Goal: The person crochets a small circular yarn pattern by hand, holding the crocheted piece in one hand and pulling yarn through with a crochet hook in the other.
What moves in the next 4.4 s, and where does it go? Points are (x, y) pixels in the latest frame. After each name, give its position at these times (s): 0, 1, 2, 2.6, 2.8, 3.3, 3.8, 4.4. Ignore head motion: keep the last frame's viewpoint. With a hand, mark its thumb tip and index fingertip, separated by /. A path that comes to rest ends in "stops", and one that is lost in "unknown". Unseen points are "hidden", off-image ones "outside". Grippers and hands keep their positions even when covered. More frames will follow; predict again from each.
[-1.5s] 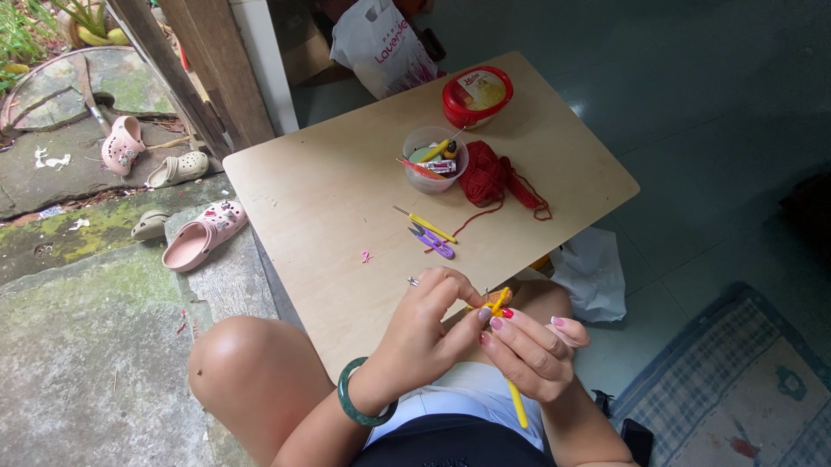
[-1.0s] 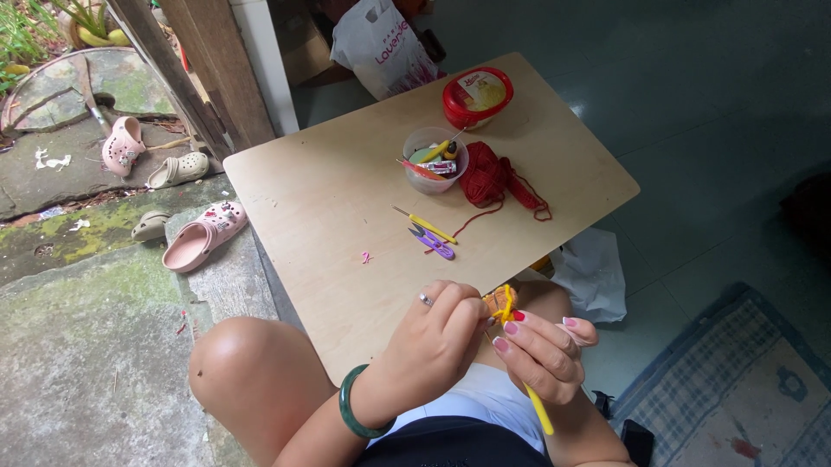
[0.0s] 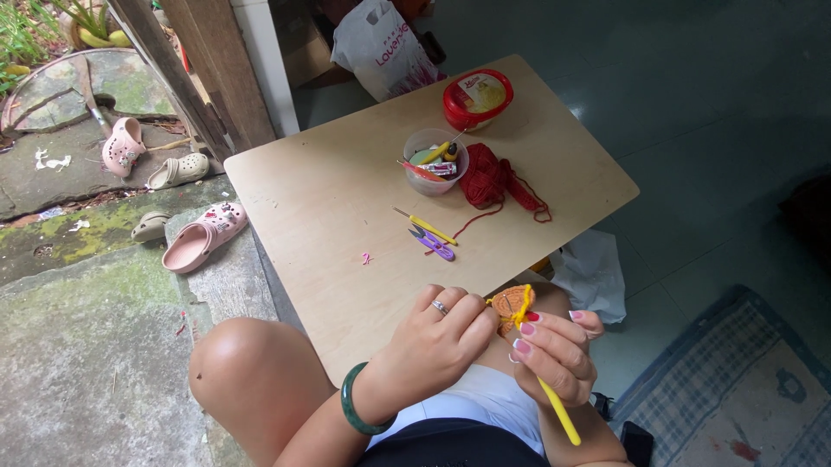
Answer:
yellow-handled crochet hook: (544, 387) (552, 392) (575, 377) (548, 386) (531, 386) (525, 386) (534, 387) (543, 382)
round brown crochet piece with yellow yarn: (510, 307) (508, 314) (493, 350) (506, 310) (510, 309) (499, 316) (504, 321) (497, 330)
left hand: (487, 327)/(492, 311) (463, 291)/(466, 284) (482, 340)/(504, 322) (484, 320)/(490, 300) (488, 344)/(500, 300) (492, 326)/(502, 298) (497, 336)/(496, 287) (490, 343)/(492, 284)
right hand: (516, 337)/(516, 351) (517, 348)/(520, 358) (521, 372)/(522, 370) (509, 348)/(511, 348) (505, 335)/(506, 346) (492, 346)/(496, 350) (506, 344)/(509, 357) (511, 360)/(510, 356)

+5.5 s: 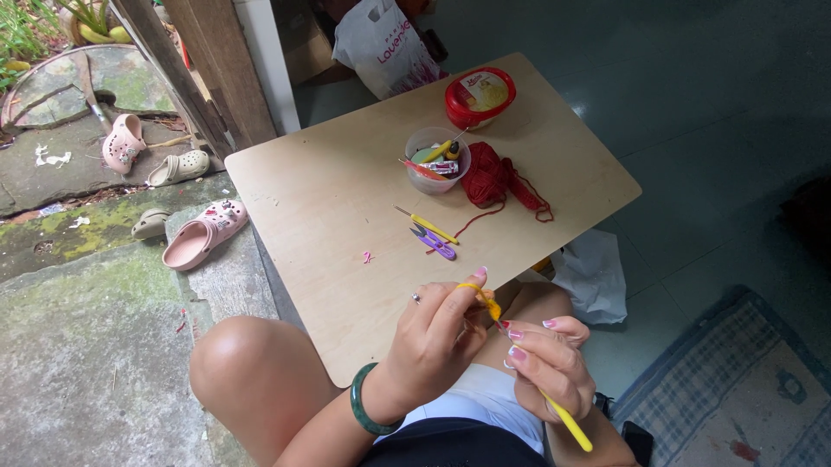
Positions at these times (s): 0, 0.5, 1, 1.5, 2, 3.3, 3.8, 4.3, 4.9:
yellow-handled crochet hook: (548, 396) (574, 308) (570, 327) (574, 351) (581, 330) (577, 352) (576, 357) (569, 341) (567, 340)
round brown crochet piece with yellow yarn: (487, 309) (485, 319) (478, 308) (481, 323) (482, 313) (487, 328) (501, 327) (484, 328) (486, 331)
left hand: (474, 316)/(481, 272) (482, 329)/(504, 299) (493, 321)/(502, 289) (495, 333)/(510, 306) (495, 327)/(505, 295) (488, 323)/(506, 302) (502, 328)/(518, 299) (490, 323)/(506, 293) (494, 329)/(512, 294)
right hand: (512, 359)/(513, 361) (556, 313)/(551, 308) (543, 327)/(547, 319) (535, 342)/(538, 338) (560, 329)/(550, 330) (546, 342)/(543, 343) (545, 339)/(547, 338) (540, 337)/(536, 336) (539, 336)/(533, 335)

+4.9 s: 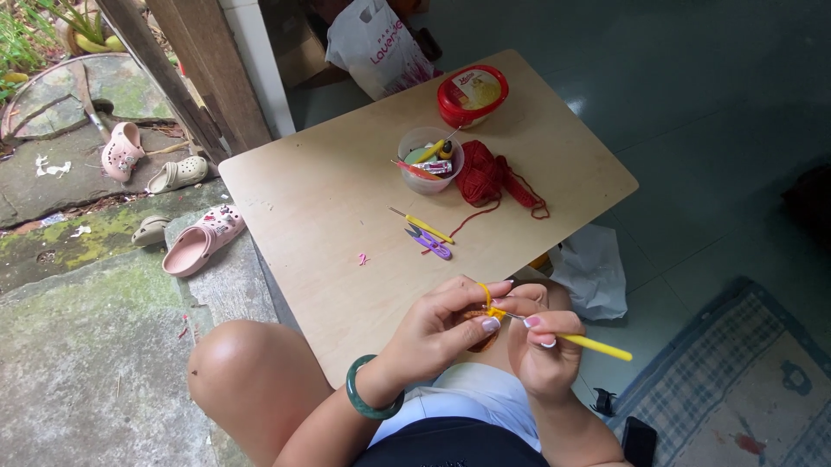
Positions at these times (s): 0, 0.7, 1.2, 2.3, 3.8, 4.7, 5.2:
yellow-handled crochet hook: (564, 335) (546, 330) (554, 332) (571, 329) (538, 364) (566, 332) (570, 333)
left hand: (489, 325)/(507, 289) (487, 315)/(491, 266) (484, 319)/(486, 261) (477, 320)/(488, 270) (496, 321)/(498, 275) stops
right hand: (535, 331)/(529, 331) (524, 326)/(521, 323) (533, 333)/(532, 326) (553, 335)/(544, 331) (511, 331)/(509, 336) (554, 338)/(547, 331) (553, 339)/(546, 336)

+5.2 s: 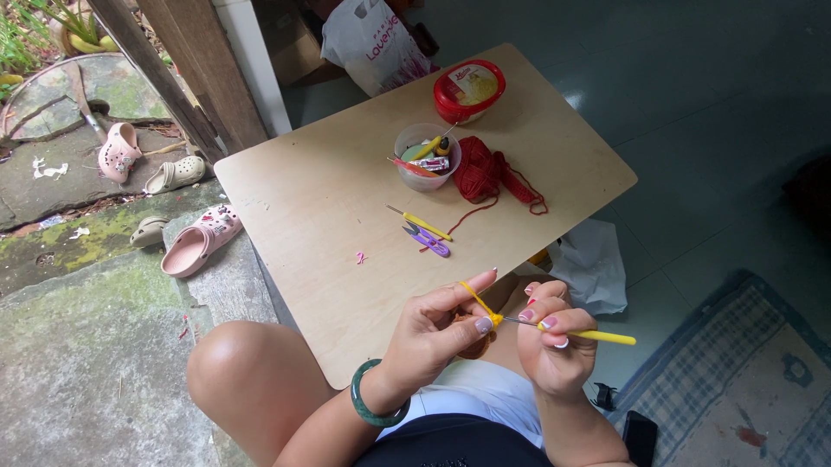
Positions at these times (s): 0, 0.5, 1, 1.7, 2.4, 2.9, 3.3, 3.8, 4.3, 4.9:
yellow-handled crochet hook: (569, 331) (571, 333) (577, 332) (577, 325) (573, 327) (567, 349) (563, 336) (557, 327) (557, 328) (574, 352)
round brown crochet piece with yellow yarn: (476, 336) (474, 337) (477, 337) (502, 344) (484, 323) (485, 337) (485, 336) (484, 335) (480, 338) (485, 360)
left hand: (484, 325)/(493, 276) (481, 322)/(492, 279) (485, 329)/(501, 282) (502, 335)/(512, 283) (492, 325)/(502, 275) (491, 322)/(500, 277) (485, 315)/(496, 278) (482, 310)/(491, 274) (479, 311)/(488, 275) (483, 340)/(499, 292)
right hand: (552, 337)/(545, 334) (549, 337)/(543, 334) (562, 341)/(552, 333) (559, 331)/(554, 324) (554, 333)/(547, 321) (537, 339)/(533, 335) (536, 333)/(537, 331) (548, 328)/(537, 321) (549, 331)/(536, 326) (566, 362)/(549, 356)

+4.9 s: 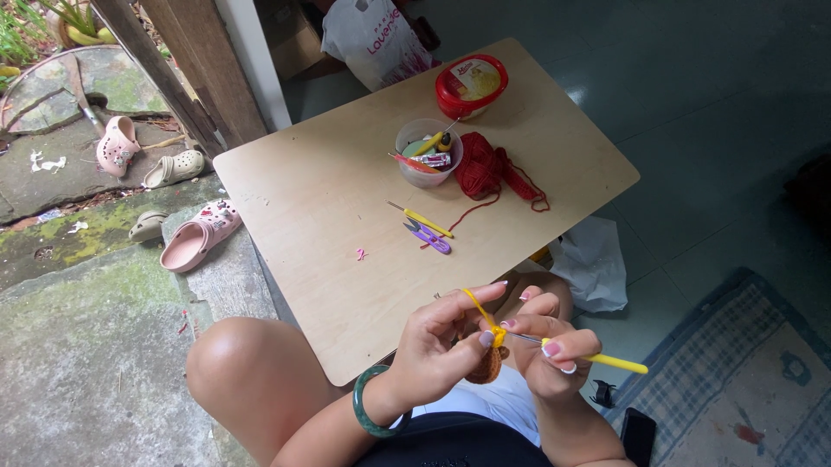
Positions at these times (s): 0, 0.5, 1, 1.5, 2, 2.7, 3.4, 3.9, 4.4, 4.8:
yellow-handled crochet hook: (575, 352) (577, 350) (580, 350) (585, 343) (576, 338) (565, 345) (553, 338) (565, 338) (568, 327) (559, 318)
round brown crochet piece with yellow yarn: (487, 359) (485, 368) (485, 372) (484, 368) (497, 356) (491, 359) (490, 347) (482, 350) (465, 350) (485, 347)
left hand: (484, 339)/(500, 291) (483, 346)/(505, 301) (484, 349)/(508, 307) (485, 348)/(508, 305) (492, 338)/(513, 291) (495, 345)/(517, 290) (490, 329)/(496, 264) (487, 333)/(496, 271) (474, 328)/(502, 283) (492, 331)/(502, 279)
right hand: (567, 362)/(551, 356) (566, 363)/(554, 367) (570, 361)/(563, 370) (567, 357)/(562, 356) (567, 348)/(556, 342) (550, 348)/(543, 348) (528, 343)/(533, 342) (555, 343)/(551, 337) (559, 334)/(549, 330) (544, 323)/(539, 320)

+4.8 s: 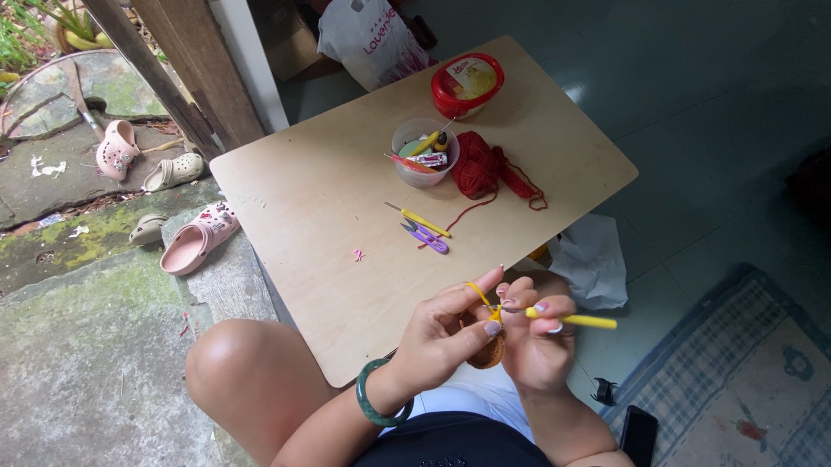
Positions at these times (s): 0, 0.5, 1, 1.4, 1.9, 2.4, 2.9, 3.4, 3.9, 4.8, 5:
yellow-handled crochet hook: (558, 317) (533, 364) (564, 326) (567, 311) (527, 363) (565, 334) (557, 341) (574, 325) (566, 303) (560, 297) (562, 296)
round brown crochet piece with yellow yarn: (484, 346) (498, 327) (477, 343) (465, 344) (490, 316) (472, 346) (490, 353) (468, 345) (479, 340) (477, 317) (476, 319)
left hand: (491, 330)/(502, 278) (496, 329)/(497, 272) (483, 327)/(497, 267) (473, 327)/(498, 278) (488, 319)/(489, 258) (486, 332)/(501, 266) (494, 336)/(507, 274) (476, 329)/(503, 274) (488, 325)/(507, 277) (498, 315)/(496, 289) (496, 314)/(498, 295)
right hand: (543, 322)/(539, 319) (509, 331)/(510, 343) (547, 331)/(543, 326) (558, 320)/(548, 312) (501, 331)/(504, 338) (541, 335)/(543, 333) (538, 342)/(538, 341) (550, 328)/(555, 326) (567, 308)/(559, 302) (551, 300)/(535, 294) (558, 300)/(542, 295)

